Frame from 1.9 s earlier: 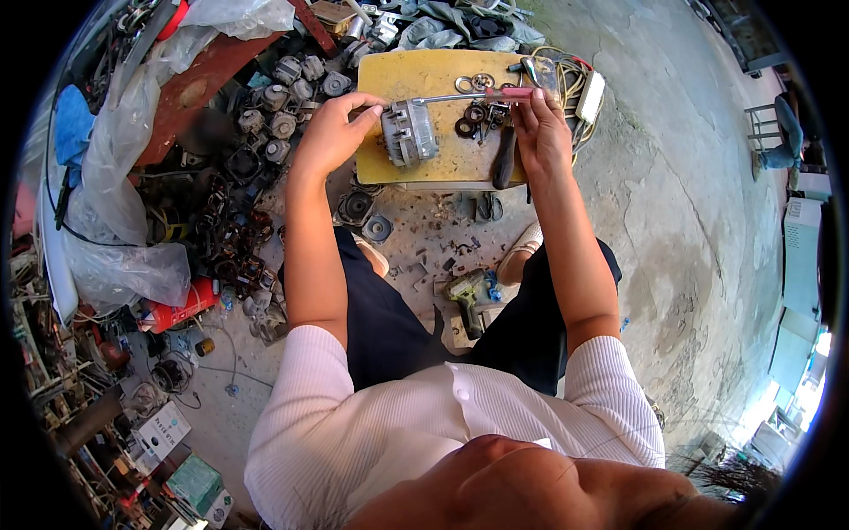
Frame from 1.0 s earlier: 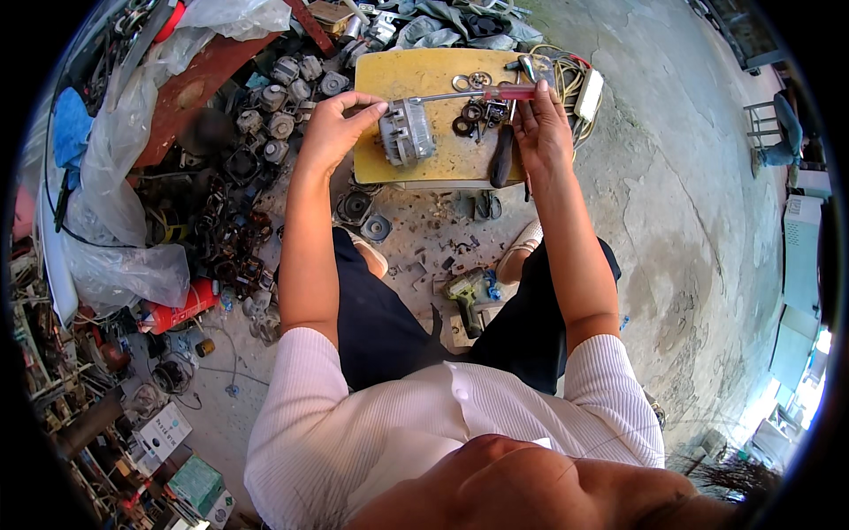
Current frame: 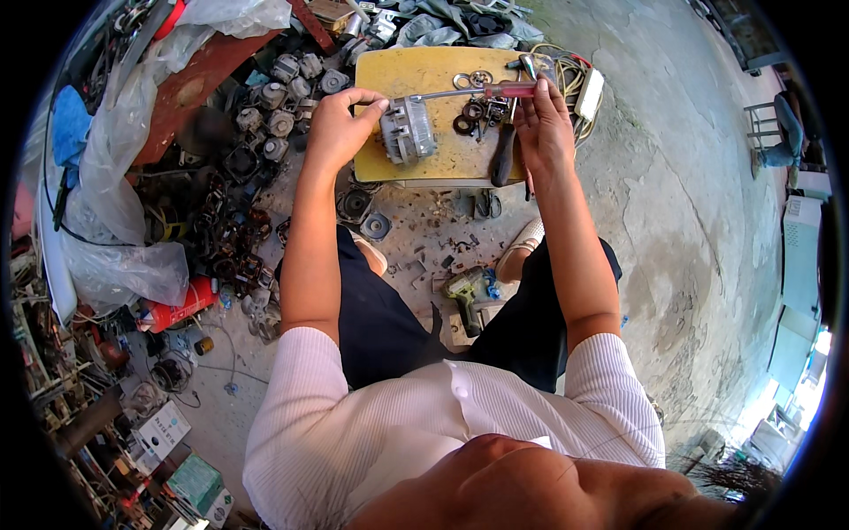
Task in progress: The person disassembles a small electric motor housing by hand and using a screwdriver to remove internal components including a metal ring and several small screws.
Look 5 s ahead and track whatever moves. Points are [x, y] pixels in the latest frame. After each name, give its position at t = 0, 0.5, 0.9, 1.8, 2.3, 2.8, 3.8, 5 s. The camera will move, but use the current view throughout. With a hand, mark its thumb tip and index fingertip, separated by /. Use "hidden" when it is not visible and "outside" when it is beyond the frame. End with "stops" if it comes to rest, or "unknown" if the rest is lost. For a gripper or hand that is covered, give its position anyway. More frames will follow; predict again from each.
gray metal electric motor: [407, 129] [408, 128] [409, 128] [408, 129] [410, 128] [409, 128] [406, 129] [390, 130]
left hand: [383, 103]/[377, 102] [383, 104]/[377, 102] [383, 103]/[378, 101] [383, 103]/[376, 101] [384, 103]/[377, 100] [383, 102]/[376, 101] [382, 103]/[377, 102] [365, 101]/[361, 101]

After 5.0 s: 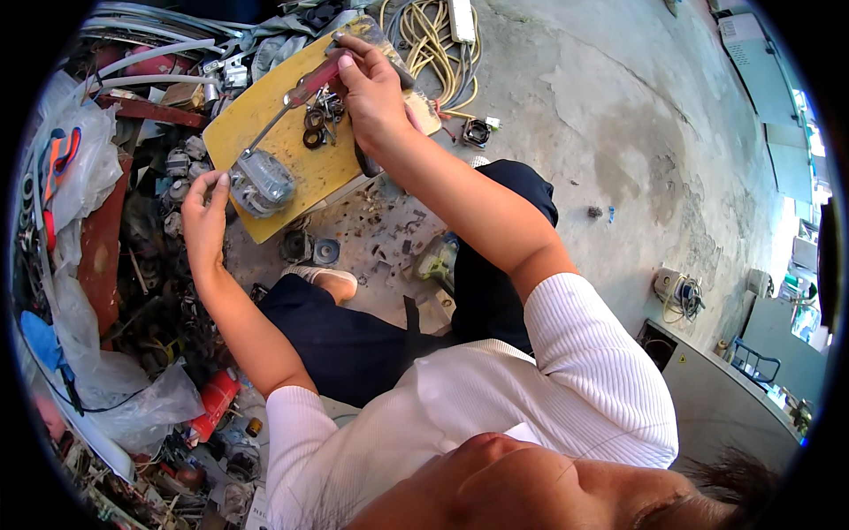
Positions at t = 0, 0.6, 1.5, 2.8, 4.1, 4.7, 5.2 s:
red-handled screwdriver: [295, 99] [305, 93] hidden [313, 89] [326, 87] stops
left hand: [223, 176]/[224, 175] [230, 172]/[234, 171] [226, 158]/[235, 158] [236, 168]/[238, 165] [239, 161]/[243, 163] [240, 165]/[243, 166] [236, 154]/[241, 160]
right hand: [340, 54]/[336, 40] [350, 47]/[341, 36] [347, 44]/[343, 33] [350, 52]/[349, 44] [354, 56]/[359, 42] stops

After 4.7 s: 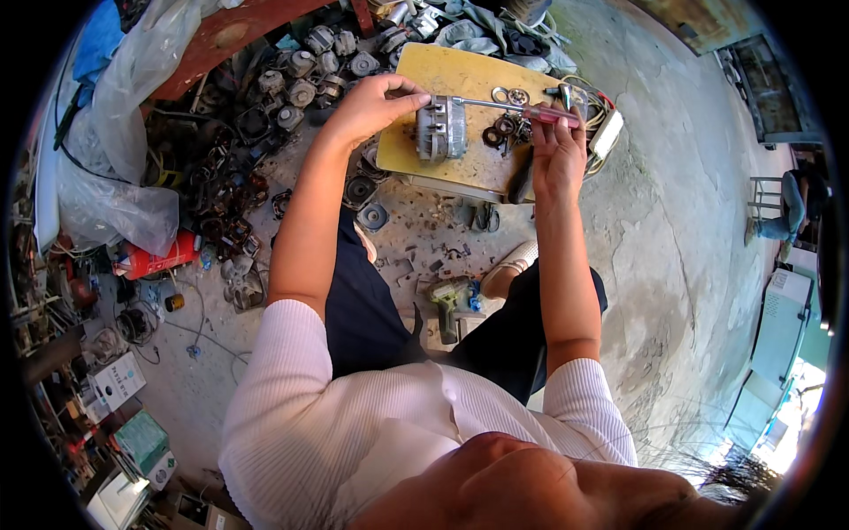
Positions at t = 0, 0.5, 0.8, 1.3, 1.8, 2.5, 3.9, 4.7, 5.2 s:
red-handled screwdriver: [525, 111] [527, 114] [533, 114] [523, 170] [491, 160] [554, 160] [564, 114] [544, 111] [527, 123]
left hand: [429, 98]/[420, 99] [432, 87]/[421, 93] [425, 96]/[418, 97] [408, 91]/[406, 88] [419, 95]/[414, 92] [432, 84]/[424, 82] [429, 162]/[440, 96] [432, 157]/[457, 116] [433, 168]/[430, 90]
right hand: [567, 115]/[571, 106] [560, 115]/[570, 109] [571, 115]/[578, 110] [516, 107]/[508, 105] [464, 103]/[462, 105] [531, 110]/[534, 121] [610, 114]/[584, 124] [582, 111]/[560, 121] [566, 117]/[548, 129]

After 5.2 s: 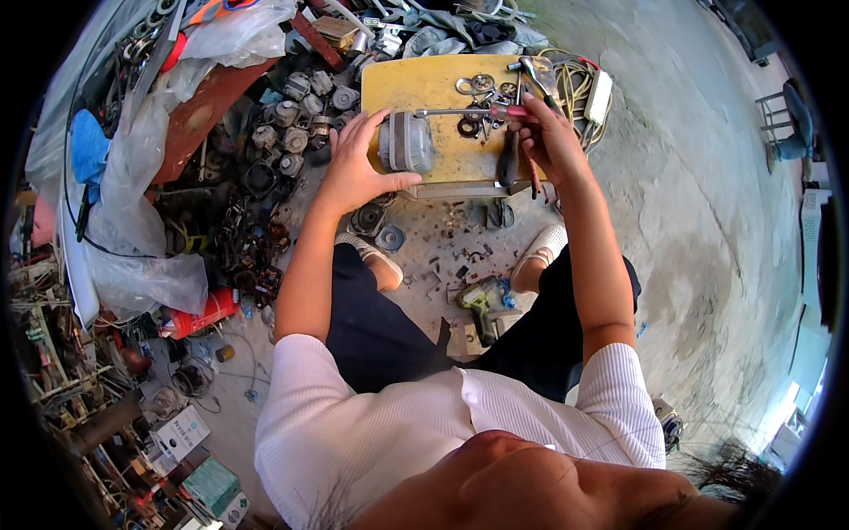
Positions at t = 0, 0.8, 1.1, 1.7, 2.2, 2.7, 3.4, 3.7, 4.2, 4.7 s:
left hand: [412, 184]/[387, 112] [400, 188]/[377, 127] [404, 187]/[378, 125] [408, 187]/[382, 120] stops
right hand: [527, 94]/[514, 112] [538, 96]/[519, 117] [542, 99]/[524, 93] [546, 101]/[538, 90] [545, 99]/[537, 84] [541, 96]/[536, 82] [546, 100]/[540, 87] [545, 100]/[539, 88] [547, 99]/[542, 84] [547, 97]/[540, 80]

